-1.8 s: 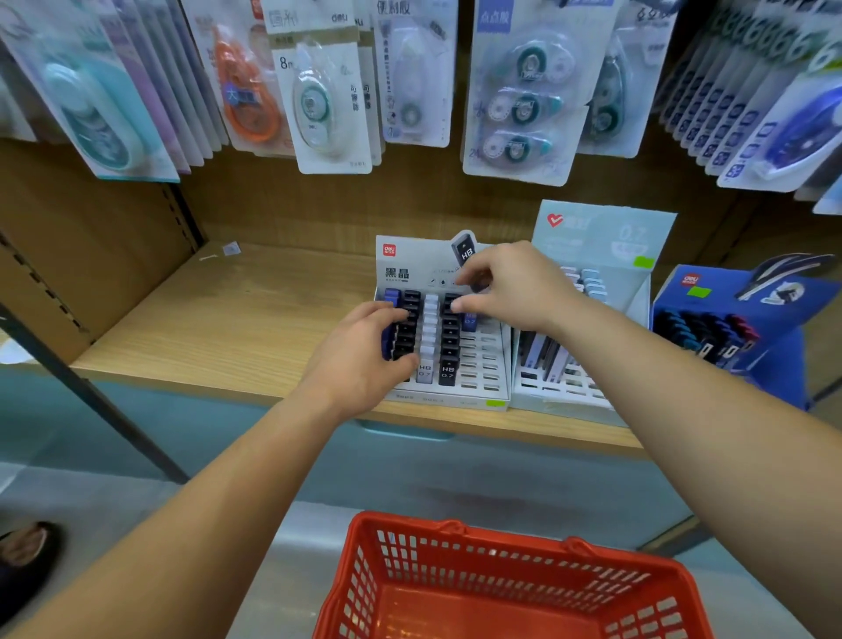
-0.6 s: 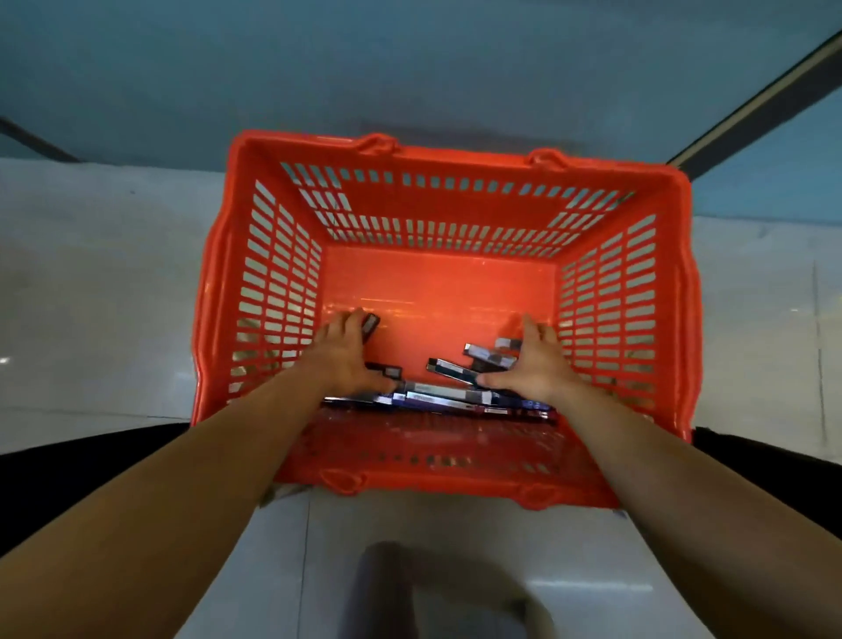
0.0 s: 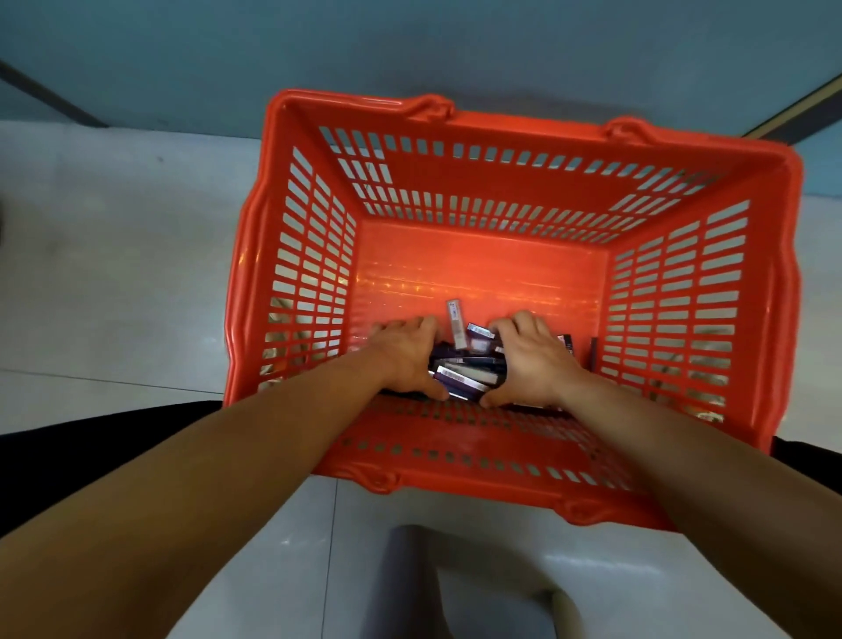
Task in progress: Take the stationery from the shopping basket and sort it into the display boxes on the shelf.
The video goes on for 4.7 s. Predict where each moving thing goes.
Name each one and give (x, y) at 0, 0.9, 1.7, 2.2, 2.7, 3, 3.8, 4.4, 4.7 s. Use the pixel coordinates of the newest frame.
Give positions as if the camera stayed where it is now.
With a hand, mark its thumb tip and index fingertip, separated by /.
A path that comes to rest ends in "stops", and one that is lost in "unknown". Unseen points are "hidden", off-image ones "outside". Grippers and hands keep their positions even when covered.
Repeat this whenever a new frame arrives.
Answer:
bunch of pencil lead cases: (466, 365) (461, 365) (497, 266) (535, 230) (623, 191) (652, 189) (662, 162) (560, 219) (509, 219)
left hand: (447, 399)/(437, 338) (431, 373)/(423, 351) (483, 295)/(473, 281) (524, 280)/(520, 240) (661, 270)/(603, 237) (606, 188)/(638, 213) (670, 227)/(638, 196) (597, 143)/(547, 217) (544, 154)/(518, 209)
right hand: (479, 406)/(488, 327) (489, 382)/(495, 364) (482, 294)/(483, 275) (520, 242)/(503, 225) (596, 143)/(578, 191) (650, 114)/(618, 170) (665, 89)/(612, 112) (600, 187)/(578, 218) (533, 193)/(498, 199)

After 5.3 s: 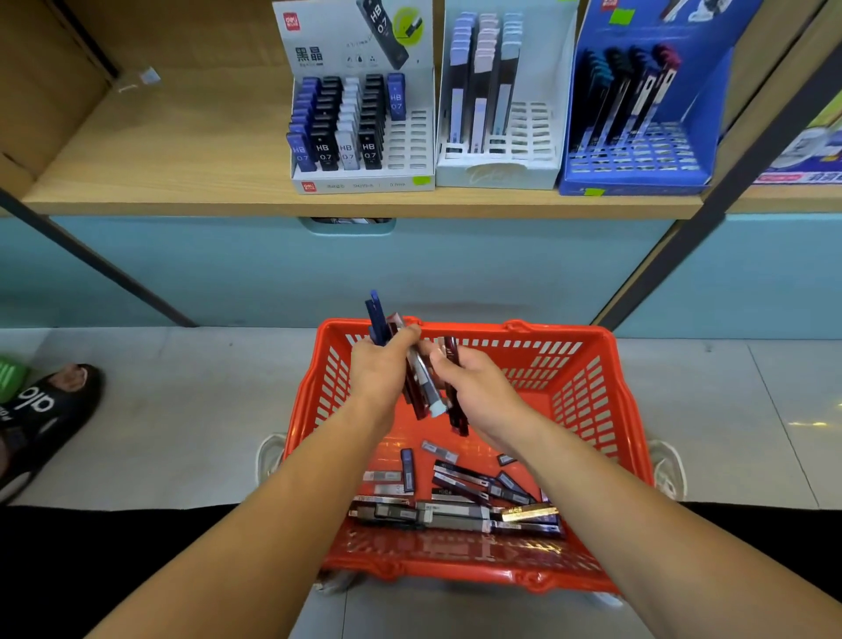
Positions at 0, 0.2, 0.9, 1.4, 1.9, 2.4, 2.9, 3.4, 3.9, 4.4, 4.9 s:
bunch of pencil lead cases: (403, 358) (396, 349) (461, 231) (488, 187) (532, 207) (588, 219) (574, 167) (566, 163) (562, 159) (567, 154) (567, 150)
dark red lead case: (454, 386) (480, 377) (570, 301) (622, 183) (654, 196) (695, 168) (725, 75) (683, 88) (686, 87) (677, 81) (662, 88)
left hand: (417, 329)/(417, 342) (412, 320)/(416, 337) (517, 235)/(496, 222) (543, 174)/(519, 179) (591, 204)/(551, 207) (634, 226)/(610, 212) (595, 182)/(584, 175) (579, 180)/(577, 165) (577, 176)/(579, 162) (578, 173)/(583, 154) (576, 174)/(582, 155)
right hand: (431, 348)/(406, 349) (457, 337)/(442, 361) (542, 277)/(526, 259) (665, 193)/(674, 180) (689, 155)/(693, 149) (726, 139)/(731, 116) (749, 58)/(751, 37) (711, 77)/(699, 67) (711, 79)/(700, 71) (701, 59)/(687, 49) (678, 74)/(668, 59)

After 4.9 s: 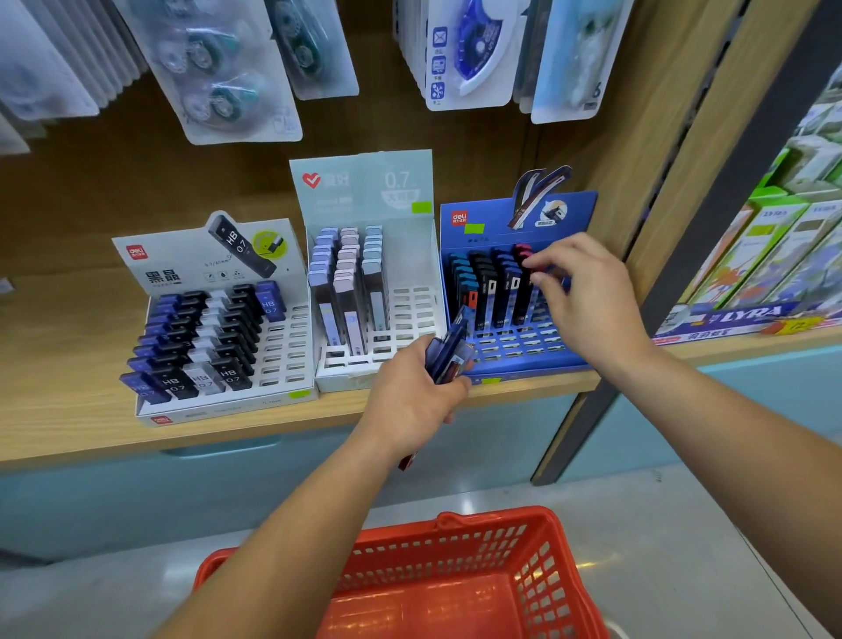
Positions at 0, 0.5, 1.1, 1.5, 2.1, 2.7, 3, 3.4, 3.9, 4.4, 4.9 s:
bunch of pencil lead cases: (449, 353) (376, 377) (312, 487) (280, 459) (245, 401) (267, 379) (295, 364) (300, 359) stops
pale blue translucent lead case: hidden hidden (338, 568) (364, 470) (372, 473) (411, 407) (404, 287) (395, 299) (392, 300) (375, 310) (374, 307)
left hand: (465, 375)/(465, 359) (413, 387)/(395, 383) (389, 500)/(385, 494) (350, 469)/(322, 464) (308, 403)/(272, 410) (310, 399)/(282, 404) (322, 376)/(311, 381) (317, 374)/(317, 365) (321, 371)/(319, 365) stops
right hand: (539, 272)/(526, 259) (527, 280)/(524, 254) (356, 425)/(345, 422) (413, 383)/(377, 365) (377, 473)/(399, 475) (404, 363)/(418, 328) (412, 263)/(425, 244) (409, 278)/(417, 262) (406, 280)/(410, 265) (381, 291)/(379, 278) (377, 292)/(377, 279)

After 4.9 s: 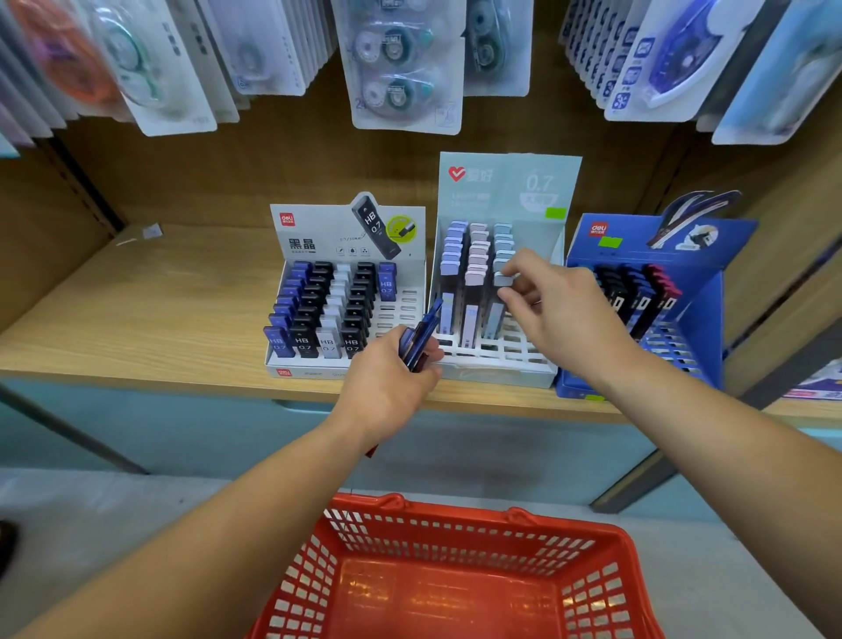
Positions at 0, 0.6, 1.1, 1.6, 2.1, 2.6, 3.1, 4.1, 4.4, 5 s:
bunch of pencil lead cases: (420, 341) (440, 392) (399, 397) (449, 389) (524, 364) (563, 369) (561, 367) (545, 359) (516, 396) (416, 468)
navy blue lead case: hidden (460, 362) (512, 362) (531, 380) (689, 319) (662, 330) (647, 325) (634, 319) (639, 318) (650, 318)
navy blue lead case: hidden hidden hidden hidden hidden hidden hidden hidden (534, 367) (469, 445)
left hand: (438, 361)/(435, 347) (496, 410)/(490, 400) (459, 389)/(450, 388) (495, 406)/(477, 404) (546, 381)/(541, 379) (570, 384)/(580, 377) (565, 383)/(582, 375) (564, 384)/(566, 382) (583, 416)/(569, 421) (478, 507)/(460, 501)
right hand: (504, 291)/(507, 278) (500, 319)/(473, 305) (542, 323)/(547, 323) (548, 348)/(550, 331) (714, 295)/(720, 292) (682, 316)/(679, 309) (662, 303)/(648, 289) (644, 308)/(633, 291) (598, 316)/(577, 303) (520, 392)/(515, 397)

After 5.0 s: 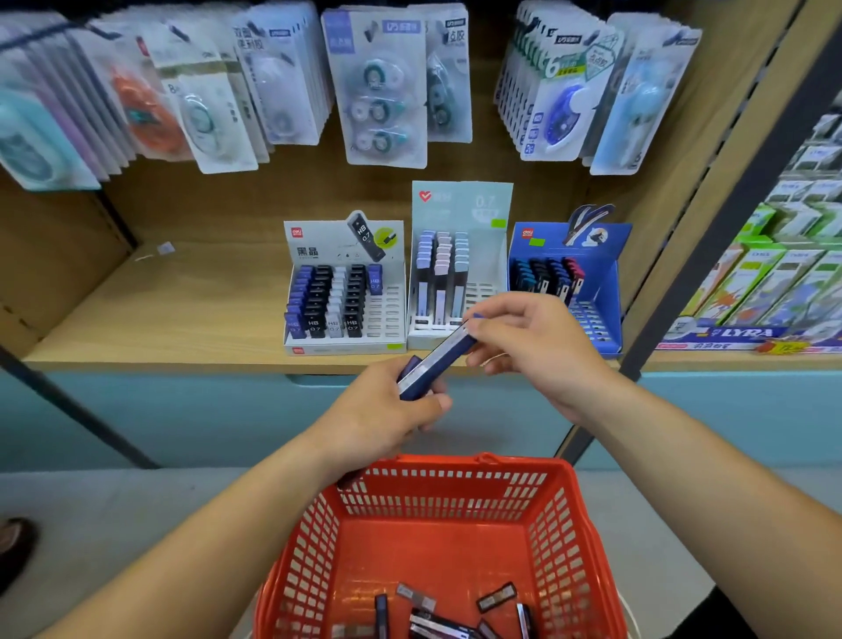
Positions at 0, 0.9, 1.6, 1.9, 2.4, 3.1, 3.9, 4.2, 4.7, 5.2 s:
bunch of pencil lead cases: (409, 378) (407, 356) (476, 331) (510, 318) (512, 334) (512, 332) (511, 329) (512, 327) (469, 306) (415, 321)
navy blue lead case: (441, 360) (471, 346) (597, 299) (578, 293) (573, 303) (561, 308) (563, 306) stops
dark red lead case: hidden hidden hidden hidden hidden hidden hidden hidden (474, 339) (437, 360)
left hand: (448, 397)/(437, 396) (440, 364)/(429, 362) (499, 348)/(495, 349) (528, 336)/(527, 331) (530, 347)/(525, 338) (528, 346)/(527, 337) (531, 345)/(530, 335) (530, 343)/(528, 335) (495, 305)/(495, 289) (449, 308)/(461, 308)
right hand: (469, 325)/(466, 327) (482, 331)/(481, 318) (620, 273)/(612, 263) (593, 275)/(586, 268) (593, 289)/(584, 283) (570, 298)/(562, 293) (572, 289)/(565, 283) (569, 290)/(563, 284) (526, 312)/(531, 307) (432, 409)/(444, 383)

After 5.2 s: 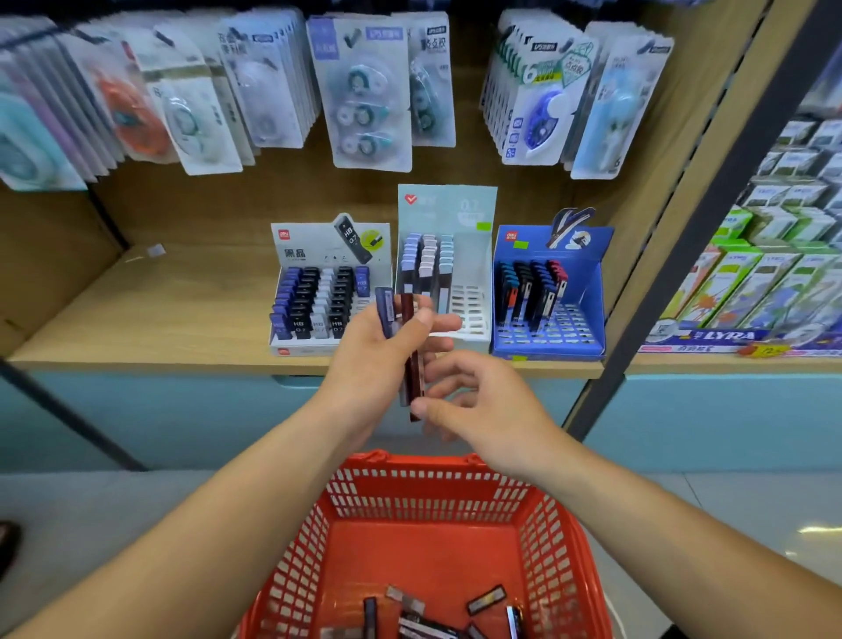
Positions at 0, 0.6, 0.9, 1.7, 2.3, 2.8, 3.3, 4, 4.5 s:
bunch of pencil lead cases: (391, 320) (362, 312) (393, 331) (465, 367) (491, 332) (490, 334) (491, 335) (493, 334) (480, 320)
dark red lead case: (412, 358) (427, 323) (448, 338) (592, 318) (573, 305) (571, 308) (564, 298) stops
left hand: (424, 307)/(437, 308) (390, 311)/(394, 324) (425, 339)/(421, 335) (475, 379)/(487, 371) (503, 334)/(509, 335) (502, 335)/(512, 333) (503, 337)/(512, 335) (506, 335)/(516, 334) (495, 324)/(502, 321)
right hand: (405, 407)/(419, 382) (467, 334)/(459, 326) (481, 334)/(481, 321) (615, 306)/(613, 294) (584, 300)/(576, 290) (593, 301)/(582, 294) (579, 290)/(569, 280) (567, 286)/(557, 276) (559, 310)/(548, 288)

